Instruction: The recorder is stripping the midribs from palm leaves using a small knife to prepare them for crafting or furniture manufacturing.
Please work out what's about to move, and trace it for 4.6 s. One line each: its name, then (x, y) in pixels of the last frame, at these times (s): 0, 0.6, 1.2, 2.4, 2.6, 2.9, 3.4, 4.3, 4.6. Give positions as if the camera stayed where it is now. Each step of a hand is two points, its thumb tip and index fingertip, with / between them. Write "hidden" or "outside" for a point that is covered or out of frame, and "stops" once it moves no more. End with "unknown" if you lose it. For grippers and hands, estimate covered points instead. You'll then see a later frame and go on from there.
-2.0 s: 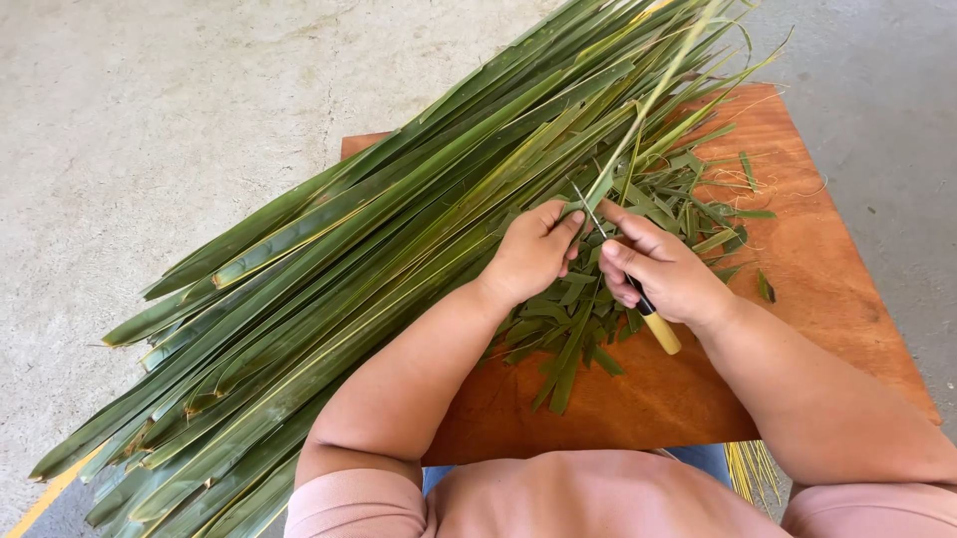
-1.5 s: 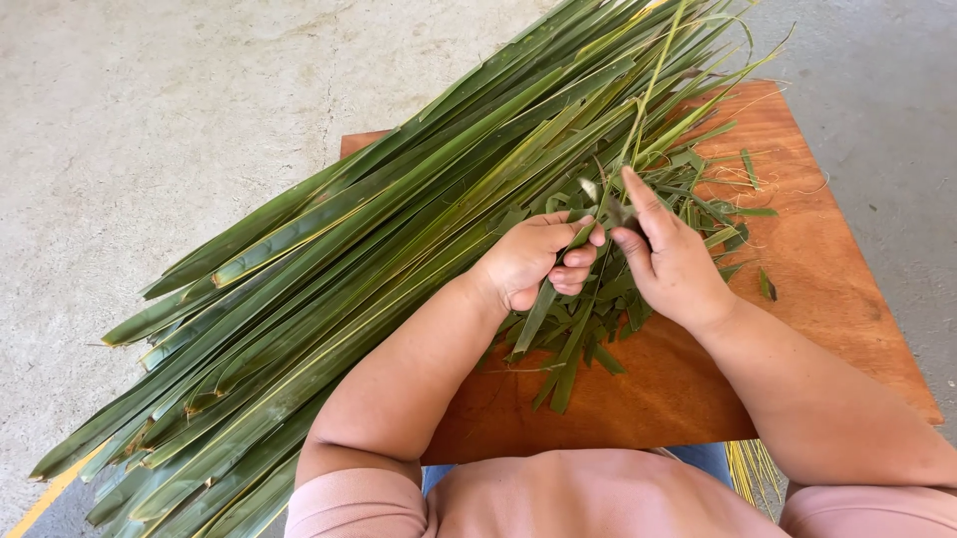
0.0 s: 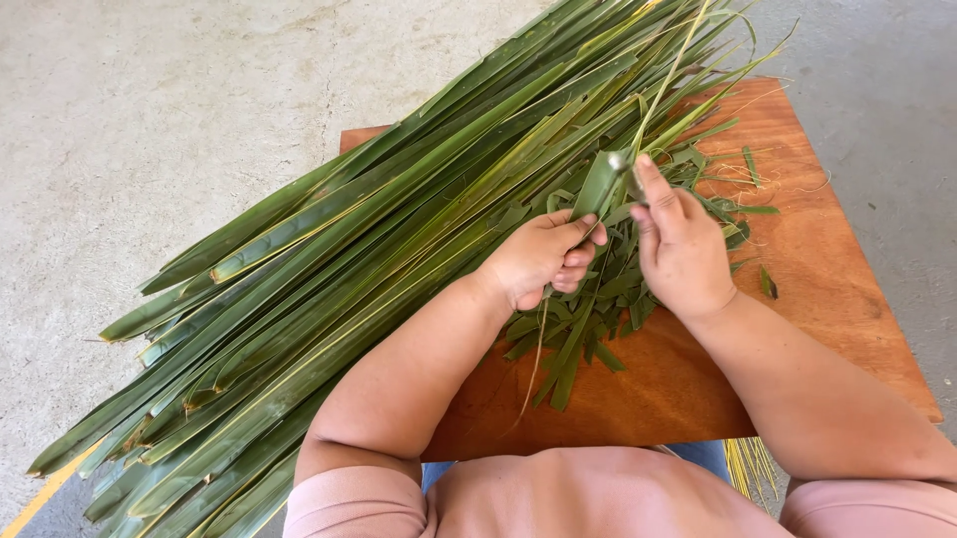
small knife with yellow and black handle: (632, 182) (633, 257) (682, 169) (619, 259) (619, 260) stops
palm leaflet with long yellow midrib: (640, 131) (656, 128) (664, 133) (721, 165) (719, 165) (713, 173) (707, 177) stops
left hand: (590, 218)/(597, 241) (584, 216)/(586, 237) (594, 224)/(602, 252) (562, 244)/(579, 196) (562, 247)/(576, 201) (561, 248)/(574, 207) (563, 250)/(572, 213) (562, 252)/(569, 222) (564, 252)/(570, 222)
right hand: (635, 210)/(645, 157) (617, 239)/(607, 185) (673, 183)/(697, 146) (603, 247)/(592, 224) (603, 245)/(592, 228) (601, 246)/(589, 226) (596, 252)/(588, 231) stops

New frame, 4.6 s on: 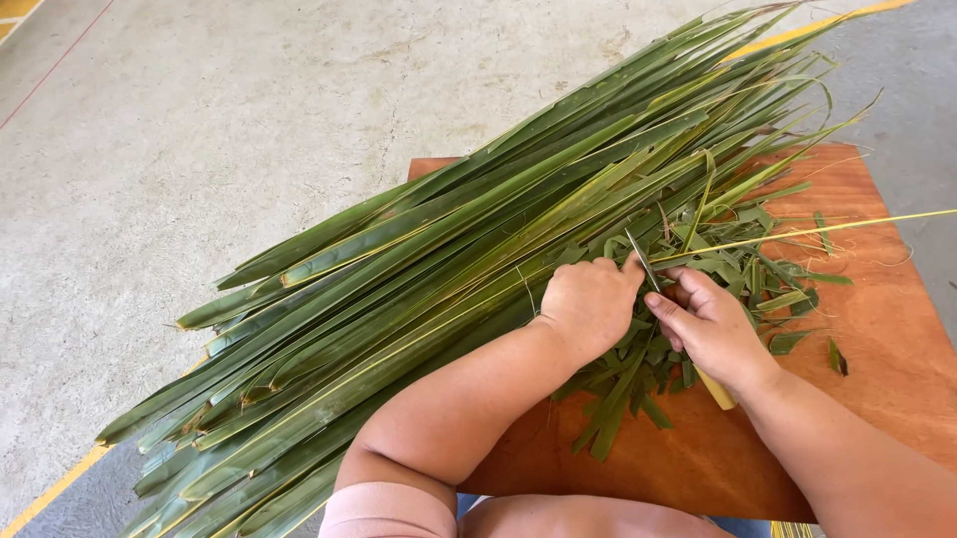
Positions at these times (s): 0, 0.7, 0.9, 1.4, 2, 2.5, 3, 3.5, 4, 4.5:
small knife with yellow and black handle: (668, 309) (667, 287) (662, 268) (681, 296) (685, 246) (656, 291) (701, 337) (672, 317) (725, 288) (687, 329)
palm leaflet with long yellow midrib: (778, 236) (774, 227) (802, 211) (785, 158) (825, 183) (779, 165) (706, 159) (604, 150) (624, 146) (742, 152)
left hand: (619, 292)/(627, 261) (625, 291)/(634, 250) (625, 285)/(627, 258) (632, 260)/(630, 251) (623, 281)/(628, 248) (638, 277)/(643, 257) (640, 246)/(654, 221) (611, 234)/(632, 211) (606, 221)/(618, 211) (651, 252)/(651, 246)
right hand: (651, 299)/(645, 276) (655, 289)/(659, 282) (658, 285)/(674, 271) (669, 289)/(667, 242) (686, 270)/(698, 240) (651, 311)/(667, 232) (680, 282)/(737, 207) (640, 309)/(640, 309) (710, 264)/(717, 214) (666, 296)/(667, 233)

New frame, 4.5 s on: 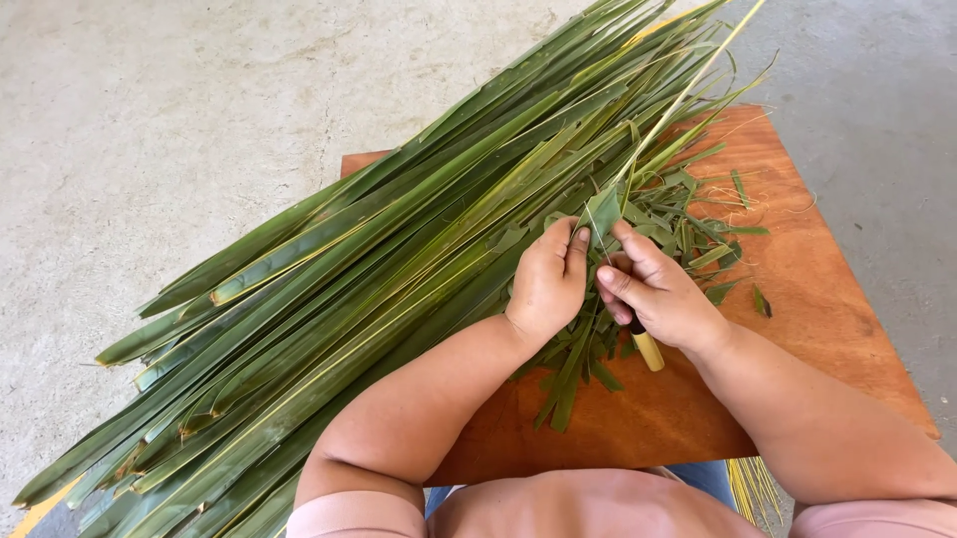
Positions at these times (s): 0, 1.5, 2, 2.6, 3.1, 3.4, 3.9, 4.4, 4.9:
small knife with yellow and black handle: (625, 303) (623, 294) (617, 277) (669, 197) (616, 287) (596, 254) (644, 217) (616, 300) (610, 285)
palm leaflet with long yellow midrib: (655, 129) (641, 131) (660, 125) (668, 138) (702, 138) (723, 154) (696, 145) (691, 143) (665, 125)
left hand: (584, 233)/(584, 227) (578, 241)/(589, 240) (580, 243)/(586, 234) (591, 246)/(603, 262) (573, 257)/(570, 251) (568, 263)/(564, 259) (568, 252)/(560, 251) (570, 257)/(586, 209) (567, 240)/(562, 242)
right hand: (603, 274)/(598, 213) (604, 276)/(591, 223) (604, 272)/(591, 232) (654, 211)/(672, 164) (596, 279)/(585, 232) (602, 273)/(593, 254) (631, 230)/(640, 231) (595, 276)/(598, 223) (594, 276)/(618, 197)

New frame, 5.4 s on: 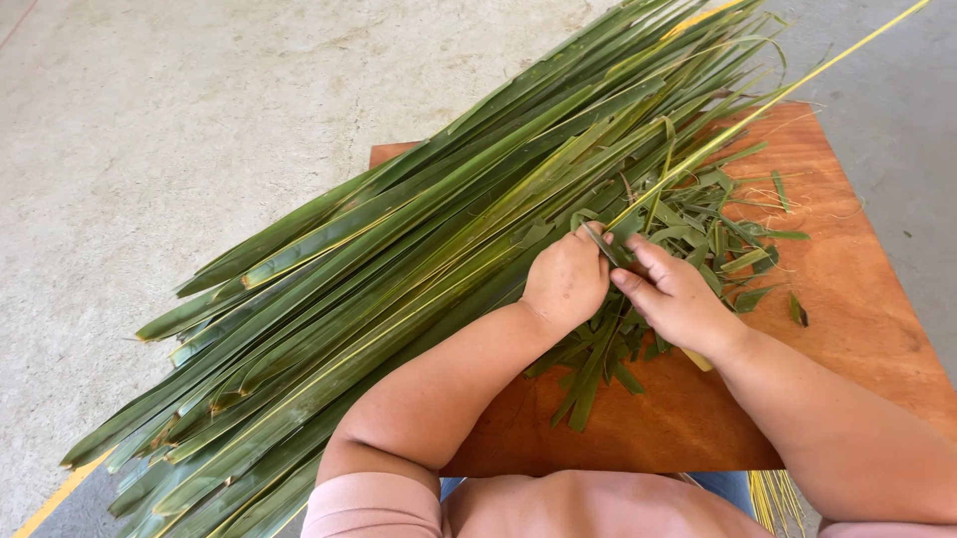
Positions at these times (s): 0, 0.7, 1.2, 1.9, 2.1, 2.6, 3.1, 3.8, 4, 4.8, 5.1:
small knife with yellow and black handle: (625, 269) (620, 245) (695, 190) (648, 248) (657, 242) (693, 250) (700, 218) (716, 199) (651, 231) (713, 179) (683, 193)
palm leaflet with long yellow midrib: (736, 129) (763, 133) (736, 127) (734, 112) (745, 107) (778, 157) (700, 136) (582, 212) (593, 216) (591, 231) (595, 235)
left hand: (605, 244)/(599, 241) (605, 254)/(593, 257) (599, 242)/(587, 253) (628, 242)/(635, 229) (641, 258)/(648, 221) (625, 262)/(630, 240) (643, 322)/(667, 304) (569, 230)/(558, 230) (581, 228)/(573, 232) (576, 236)/(579, 253) (585, 242)/(580, 254)
right hand: (616, 277)/(611, 246) (622, 266)/(628, 253) (681, 203)/(695, 197) (633, 265)/(630, 224) (645, 259)/(638, 233) (663, 244)/(669, 222) (694, 231)/(698, 199) (680, 216)/(742, 151) (639, 243)/(662, 219) (704, 193)/(741, 180) (679, 206)/(706, 196)

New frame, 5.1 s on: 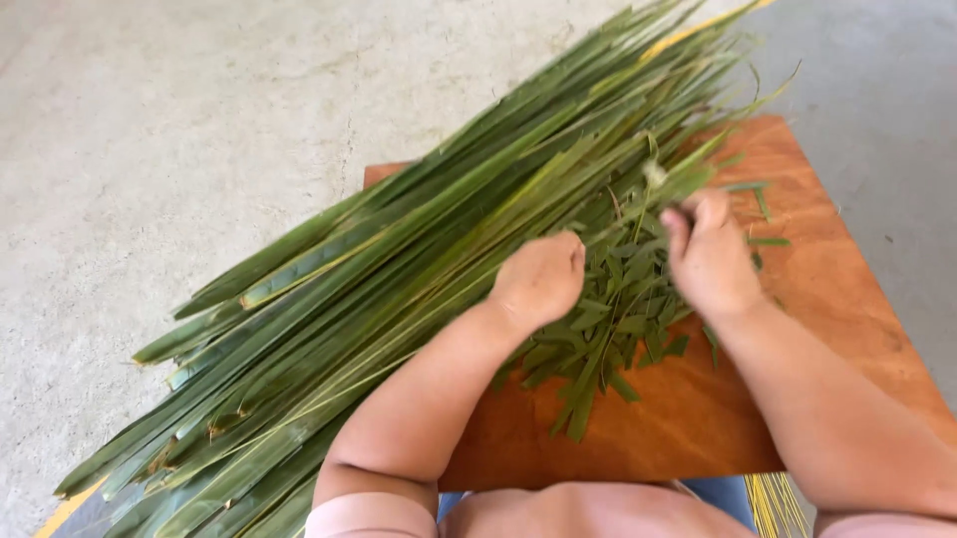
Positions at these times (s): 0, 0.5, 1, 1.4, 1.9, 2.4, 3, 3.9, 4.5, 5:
small knife with yellow and black handle: (671, 200) (703, 172) (613, 245) (712, 178) (677, 197) (685, 191) (690, 187) (611, 246) (609, 245) (670, 195)
palm leaflet with long yellow midrib: (586, 242) (574, 237) (569, 235) (580, 237) (578, 238) (565, 234) (577, 234) stops
left hand: (577, 250)/(572, 261) (562, 243)/(558, 250) (566, 241)/(556, 248) (571, 246)/(562, 253) (572, 245)/(561, 254) (558, 239)/(547, 249) (571, 239)/(558, 247) stops
right hand: (668, 213)/(694, 203) (697, 188)/(726, 176) (611, 256)/(632, 239) (710, 196)/(729, 194) (669, 214)/(689, 208) (685, 209)/(701, 208) (687, 201)/(708, 195) (611, 263)/(629, 248) (609, 265)/(625, 250) (669, 217)/(689, 211)

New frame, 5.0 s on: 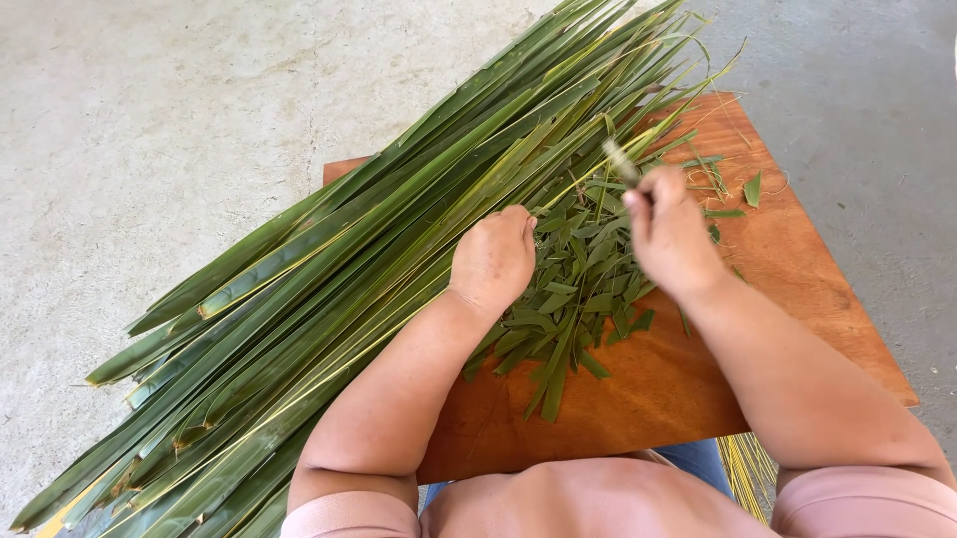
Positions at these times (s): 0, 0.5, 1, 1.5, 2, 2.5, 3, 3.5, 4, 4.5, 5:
small knife with yellow and black handle: (630, 173) (655, 153) (615, 184) (572, 230) (654, 153) (567, 232) (592, 212) (698, 139) (641, 221) (614, 220) (580, 234)
palm leaflet with long yellow midrib: (537, 217) (539, 218) (547, 218) (546, 223) (545, 221) (547, 229) (549, 233) (529, 217) (556, 128) (537, 108) (609, 111)
left hand: (531, 221)/(520, 231) (535, 224)/(525, 237) (541, 229)/(532, 233) (541, 230)/(530, 235) (538, 226)/(542, 232) (541, 232)/(549, 244) (541, 238)/(548, 248) (519, 224)/(516, 233) (522, 187)/(520, 171) (552, 214)/(561, 213) (559, 227)/(563, 224)
right hand: (629, 196)/(648, 188) (654, 169)/(673, 164) (613, 203)/(630, 198) (577, 244)/(595, 233) (651, 168)/(672, 161) (572, 252)/(587, 231) (602, 221)/(621, 209) (693, 152)/(717, 147) (611, 225)/(613, 229) (603, 236)/(598, 185) (577, 252)/(572, 198)

